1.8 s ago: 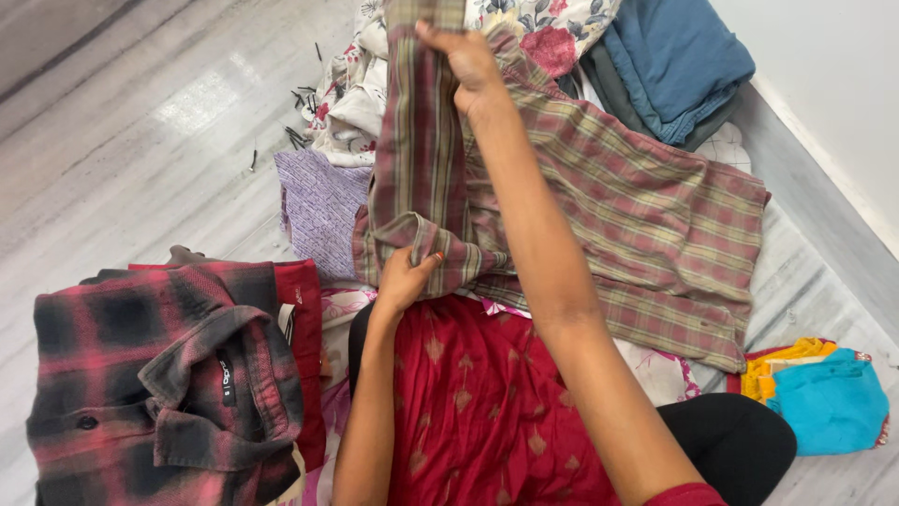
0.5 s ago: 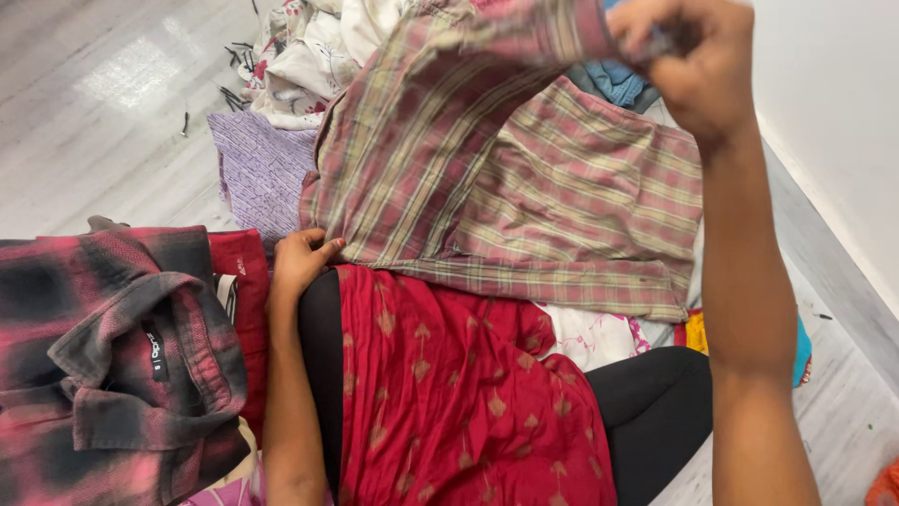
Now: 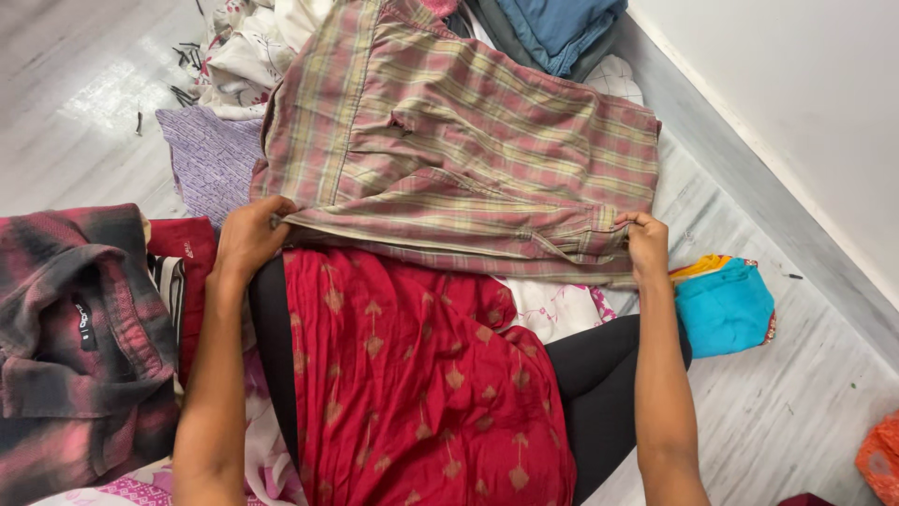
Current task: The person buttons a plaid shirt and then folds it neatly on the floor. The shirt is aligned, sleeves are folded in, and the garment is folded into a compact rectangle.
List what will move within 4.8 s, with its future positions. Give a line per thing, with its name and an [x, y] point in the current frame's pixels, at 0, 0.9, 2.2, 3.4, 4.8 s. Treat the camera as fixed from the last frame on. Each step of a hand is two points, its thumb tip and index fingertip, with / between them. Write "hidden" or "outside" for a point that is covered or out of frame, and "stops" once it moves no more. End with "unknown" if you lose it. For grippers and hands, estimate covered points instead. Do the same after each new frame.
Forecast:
left hand: [284, 223]/[288, 208] [274, 221]/[277, 213] [280, 215]/[281, 206] [216, 201]/[215, 215] [391, 189]/[396, 171]
right hand: [629, 229]/[618, 220] [621, 250]/[620, 231] [422, 174]/[431, 167] [372, 256]/[353, 219] [386, 240]/[390, 202]

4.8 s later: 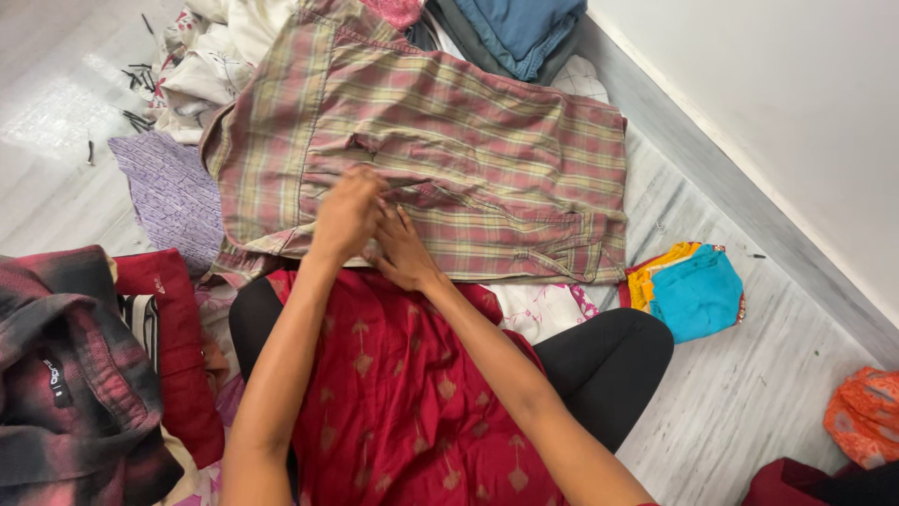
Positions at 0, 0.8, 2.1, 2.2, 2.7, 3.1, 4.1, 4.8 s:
pink and beige plaid shirt: [419, 166] [437, 168] [447, 172] [449, 176] [455, 176] [444, 185] [434, 213] [439, 214]
left hand: [368, 200]/[372, 181] [351, 196]/[341, 174] [329, 255]/[331, 251] [327, 266]/[329, 259] [322, 44]/[314, 23] [306, 76]/[306, 69] [328, 170]/[319, 165] [341, 159]/[333, 161]
right hand: [367, 252]/[368, 212] [556, 237]/[578, 206] [598, 280]/[592, 268] [596, 280]/[593, 271] [649, 147]/[653, 114] [648, 146]/[647, 136] [656, 188]/[653, 184] [674, 173]/[670, 172]

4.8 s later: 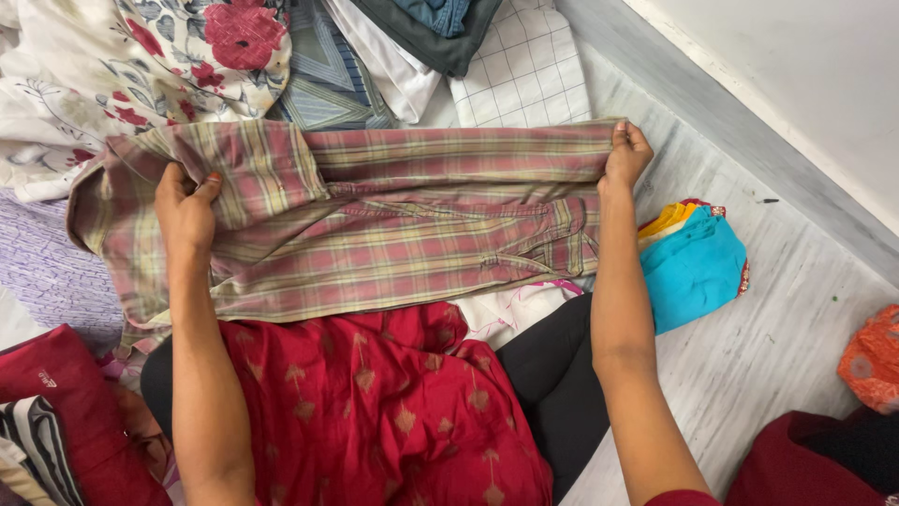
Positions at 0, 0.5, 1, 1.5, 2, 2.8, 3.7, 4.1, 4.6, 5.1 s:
pink and beige plaid shirt: [358, 218] [354, 216] [356, 261] [360, 270] [342, 284] [310, 291] [274, 271] [286, 259] [287, 262] [281, 272]
left hand: [218, 178]/[209, 182] [181, 182]/[130, 138] [287, 328]/[288, 304] [369, 356]/[360, 340] [372, 325]/[368, 311] [290, 320]/[294, 305] [129, 190]/[106, 165] [141, 174]/[115, 169] [152, 208]/[137, 241] [127, 190]/[139, 196]
right hand: [621, 122]/[617, 121] [468, 165]/[483, 123] [275, 186]/[270, 181] [144, 289]/[176, 276] [129, 357]/[136, 338] [199, 139]/[139, 125] [603, 338]/[666, 328] [623, 399]/[718, 407] [516, 498]/[538, 480] [470, 439]/[471, 419]

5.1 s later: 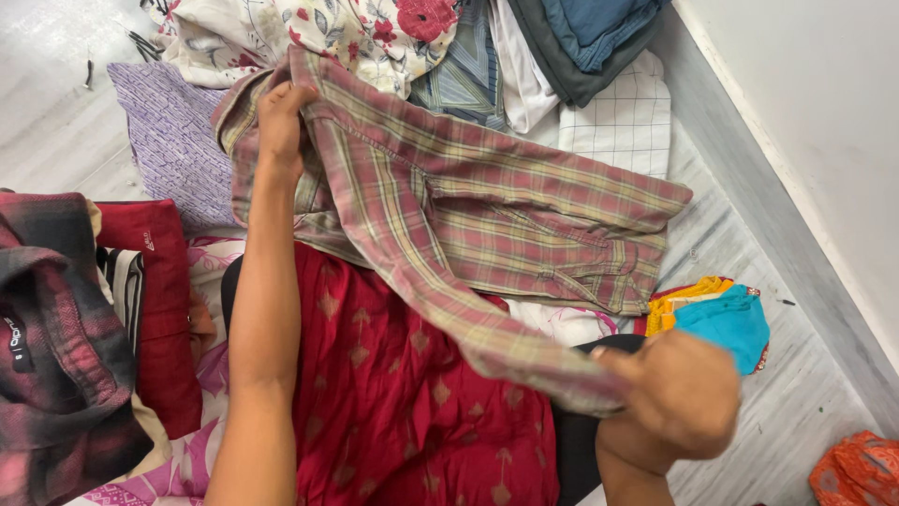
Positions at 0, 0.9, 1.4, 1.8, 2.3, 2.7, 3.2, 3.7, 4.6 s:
pink and beige plaid shirt: [442, 194] [449, 184] [448, 185] [452, 200] [456, 206] [458, 188] [452, 190] [442, 174] [432, 174]
left hand: [311, 86]/[315, 95] [297, 59]/[302, 50] [357, 110]/[361, 103] [340, 123]/[333, 126] [314, 95]/[308, 115] [272, 58]/[296, 50] [144, 66]/[165, 69] [221, 132]/[233, 135] [224, 158]/[231, 143]
right hand: [593, 374]/[605, 355] [661, 199]/[676, 189] [692, 186]/[698, 188] [653, 255]/[663, 253] [706, 180]/[693, 213] [710, 182]/[706, 188] [703, 170]/[732, 162] [472, 203]/[480, 177] [388, 267]/[382, 239]

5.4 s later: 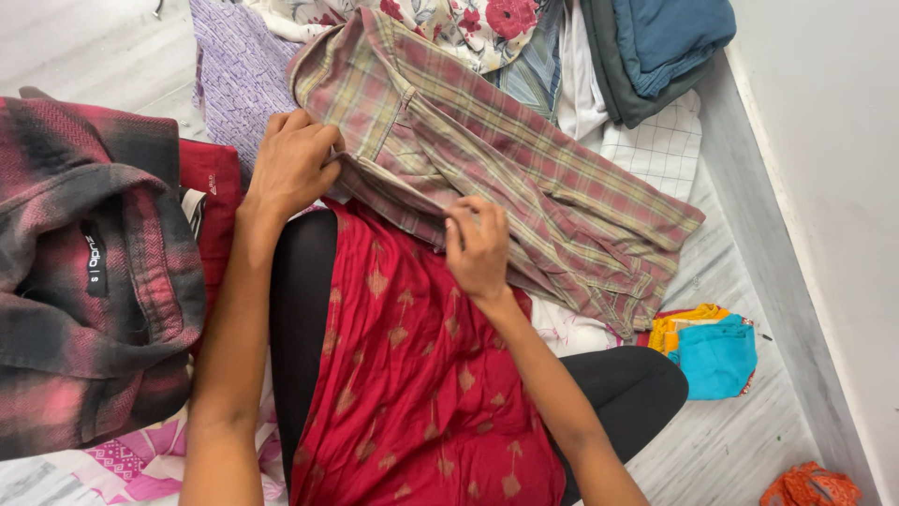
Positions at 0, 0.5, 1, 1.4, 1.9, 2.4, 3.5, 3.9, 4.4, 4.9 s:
pink and beige plaid shirt: [492, 169] [488, 169] [490, 171] [485, 166] [498, 174] [497, 185] [501, 193] [503, 196] [503, 198] [521, 196]
left hand: [334, 161]/[335, 150] [328, 149]/[331, 135] [346, 164]/[335, 139] [329, 139]/[321, 124] [410, 216]/[408, 209] [358, 159]/[360, 164] [427, 170]/[442, 153] [418, 138]/[427, 130] [419, 136]/[421, 131] [411, 116]/[415, 109]
right hand: [450, 222]/[450, 212] [393, 203]/[387, 189] [449, 164]/[444, 149] [459, 192]/[449, 148] [479, 215]/[467, 193] [438, 229]/[444, 219] [616, 248]/[617, 240] [622, 286]/[630, 273] [626, 304]/[645, 300] [708, 282]/[721, 272]

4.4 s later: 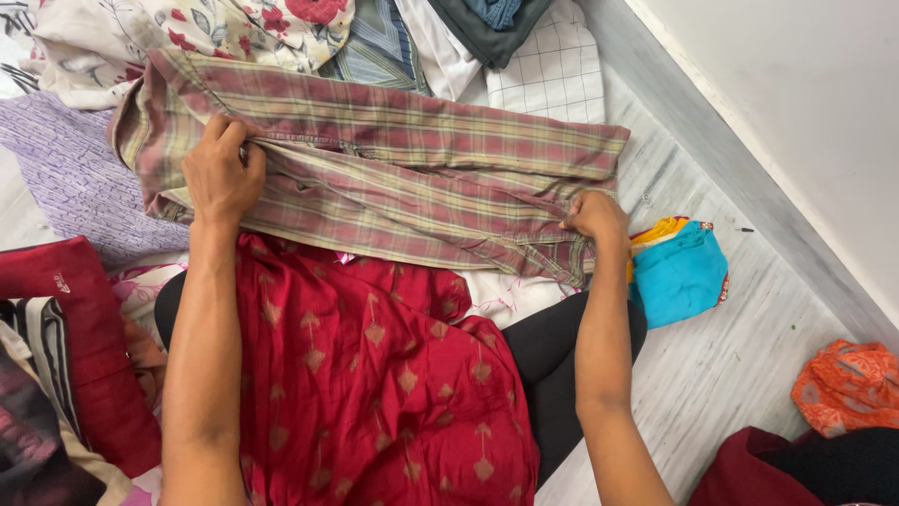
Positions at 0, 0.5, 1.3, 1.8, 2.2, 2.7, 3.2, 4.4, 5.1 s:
pink and beige plaid shirt: [382, 169] [394, 161] [387, 147] [389, 149] [379, 161] [394, 168] [392, 159] [388, 162] [378, 166]
left hand: [252, 142]/[253, 136] [242, 123]/[244, 115] [268, 44]/[257, 26] [264, 102]/[262, 91] [251, 175]/[244, 164] [253, 196]/[246, 178] [258, 177]/[262, 159] [366, 155]/[353, 148] [351, 146]/[343, 121]
right hand: [563, 224]/[580, 213] [625, 173]/[637, 157] [628, 121]/[648, 112] [560, 132]/[563, 121] [549, 197]/[565, 185] [538, 217]/[547, 204] [559, 205]/[570, 186] [562, 205]/[577, 188] [612, 152]/[622, 153]

